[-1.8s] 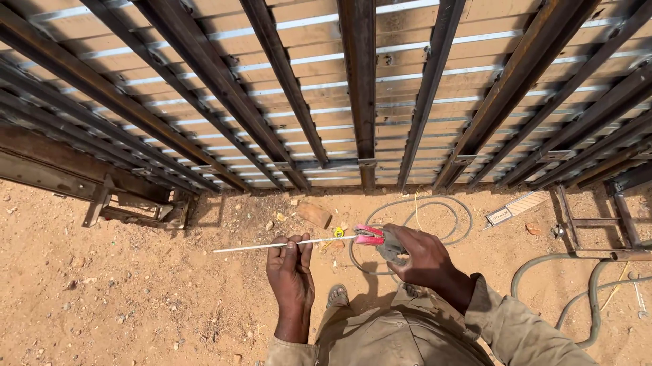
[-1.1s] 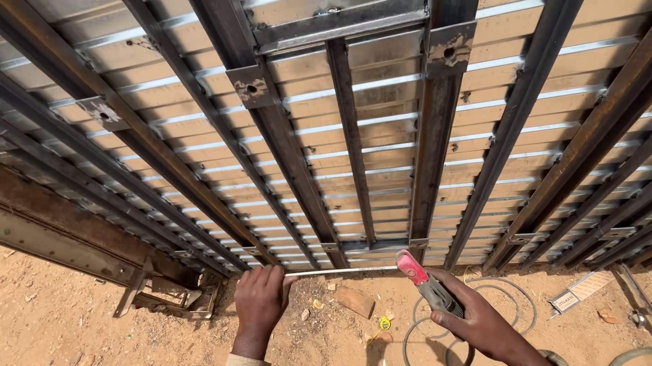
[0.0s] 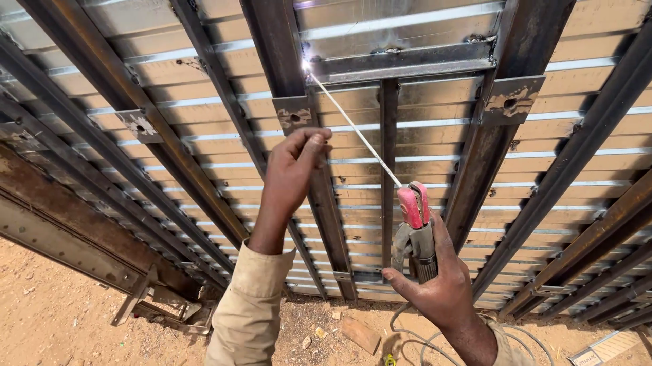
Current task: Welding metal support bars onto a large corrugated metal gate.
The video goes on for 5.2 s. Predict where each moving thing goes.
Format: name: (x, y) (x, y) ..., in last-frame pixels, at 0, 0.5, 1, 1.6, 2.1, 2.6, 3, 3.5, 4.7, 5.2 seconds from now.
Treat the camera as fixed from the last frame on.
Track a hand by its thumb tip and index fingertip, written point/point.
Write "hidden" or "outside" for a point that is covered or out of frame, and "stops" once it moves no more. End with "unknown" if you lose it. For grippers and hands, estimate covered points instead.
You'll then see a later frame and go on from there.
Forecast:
white welding electrode rod: (354, 128) (342, 132) (330, 132) (319, 138) (333, 131) stops
red and black electrode holder: (421, 234) (404, 227) (391, 225) (385, 231) (392, 226) (385, 227) stops
left hand: (320, 137)/(330, 135) (385, 257)/(398, 236) (365, 253)/(394, 247) (358, 258)/(387, 255) (368, 252)/(391, 243) (362, 252)/(386, 244) stops
right hand: (386, 275)/(436, 210) (379, 269)/(420, 206) (362, 272)/(411, 203) (352, 280)/(405, 208) (363, 272)/(411, 204) (355, 266)/(402, 205) (356, 264)/(403, 207) stops

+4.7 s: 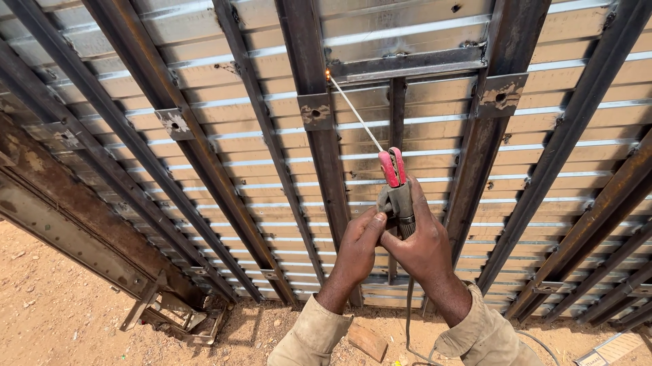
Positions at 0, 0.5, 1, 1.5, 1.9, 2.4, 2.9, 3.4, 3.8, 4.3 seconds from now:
right hand: (379, 229)/(416, 174) (378, 227)/(414, 173) (373, 225)/(413, 173) (378, 222)/(418, 172) (372, 221)/(411, 170) (375, 218)/(414, 170) (378, 215)/(414, 173) (380, 215)/(419, 170) (375, 214)/(413, 170) (374, 215)/(412, 171)

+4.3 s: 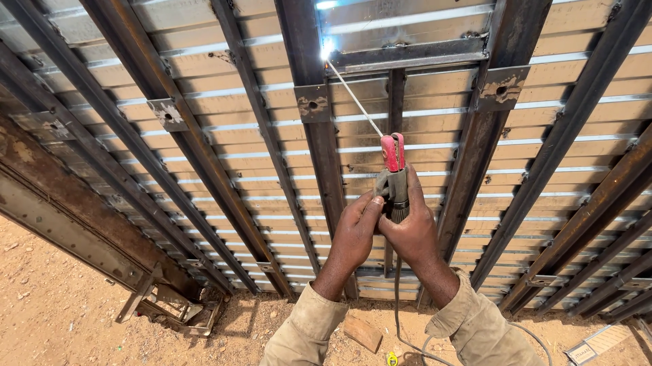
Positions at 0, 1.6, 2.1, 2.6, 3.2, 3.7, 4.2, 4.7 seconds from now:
white welding electrode rod: (356, 99) (412, 263) (394, 231) (374, 196) (378, 108) (369, 110) (355, 111) (341, 111)
red and black electrode holder: (396, 177) (449, 346) (394, 314) (338, 282) (349, 198) (356, 189) (356, 190) (340, 193)
right hand: (374, 210)/(412, 165) (432, 341)/(454, 317) unknown

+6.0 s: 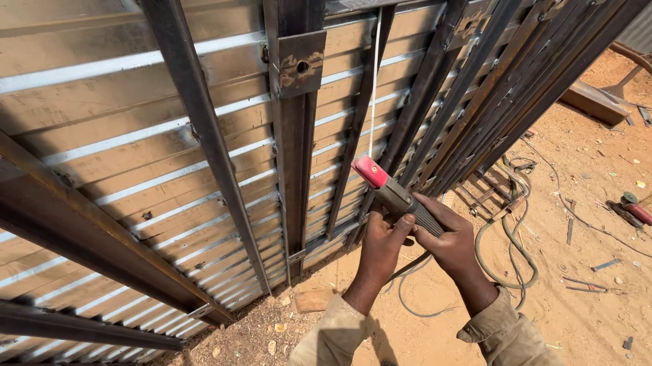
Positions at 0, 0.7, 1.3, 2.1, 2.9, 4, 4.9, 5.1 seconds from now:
white welding electrode rod: (375, 81) (375, 87) (371, 99) (377, 98) (378, 96) (365, 93) stops
red and black electrode holder: (395, 196) (399, 197) (403, 205) (408, 204) (410, 200) (378, 194) (373, 193) (372, 194)
left hand: (409, 215)/(401, 203) (413, 220)/(406, 200) (410, 221)/(406, 205) (432, 216)/(416, 195) (434, 213)/(416, 190) (384, 209)/(392, 200) (378, 207)/(392, 202) (379, 208)/(391, 202)
right hand: (414, 225)/(418, 194) (420, 226)/(423, 194) (430, 235)/(429, 202) (434, 234)/(439, 199) (436, 231)/(440, 198) (395, 232)/(402, 201) (388, 233)/(397, 203) (388, 233)/(398, 202)

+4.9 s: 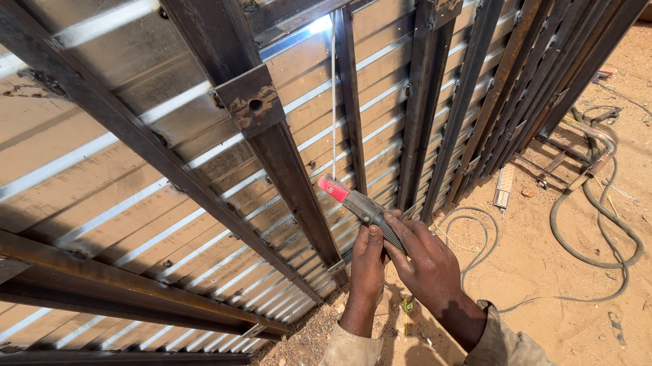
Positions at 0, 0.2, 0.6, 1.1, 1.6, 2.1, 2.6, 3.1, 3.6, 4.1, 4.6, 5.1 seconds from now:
left hand: (371, 224)/(391, 212) (372, 225)/(390, 212) (372, 225)/(391, 214) (375, 225)/(393, 215) (376, 226)/(393, 216) (375, 225)/(390, 215) (377, 225)/(393, 216) (377, 225)/(391, 216) (377, 224)/(391, 215) (379, 223)/(396, 214) (381, 224)/(394, 215) (386, 224)/(394, 212)
right hand: (388, 249)/(390, 216) (388, 250)/(390, 216) (388, 250)/(392, 216) (390, 251)/(394, 217) (390, 251)/(394, 217) (390, 251)/(395, 216) (391, 250)/(395, 216) (391, 249)/(396, 215) (392, 249)/(396, 215) (394, 248)/(399, 215) (397, 247)/(401, 213) (402, 249)/(406, 213)

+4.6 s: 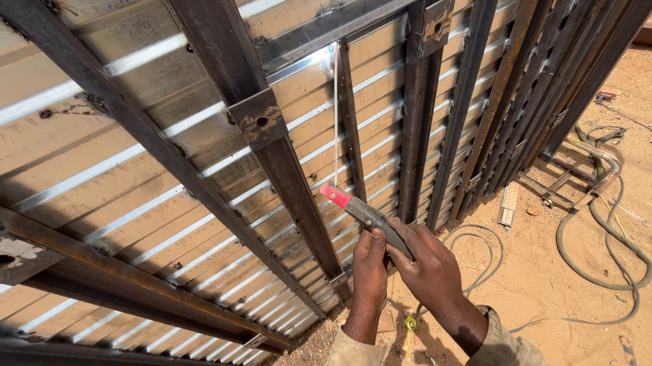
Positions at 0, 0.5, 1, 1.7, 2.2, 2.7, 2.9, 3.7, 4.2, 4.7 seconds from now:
white welding electrode rod: (336, 115) (337, 118) (400, 150) (429, 71) (434, 71) (435, 69) (441, 72) (436, 73) (438, 69) (438, 60)
red and black electrode holder: (366, 213) (368, 215) (446, 238) (478, 141) (479, 139) (482, 132) (487, 134) (480, 135) (483, 131) (486, 126)
left hand: (375, 230)/(388, 223) (379, 230)/(389, 220) (447, 246)/(433, 235) (503, 175)/(488, 165) (514, 169)/(493, 155) (527, 168)/(504, 150) (538, 167)/(513, 150) (554, 177)/(531, 149) (546, 175)/(519, 146) (539, 170)/(505, 145)
right hand: (389, 252)/(392, 219) (394, 253)/(396, 218) (454, 254)/(446, 231) (478, 176)/(450, 170) (478, 167)/(446, 180) (488, 152)/(455, 168) (491, 148)/(463, 165) (486, 146)/(466, 165) (492, 141)/(469, 161) (488, 144)/(459, 159)

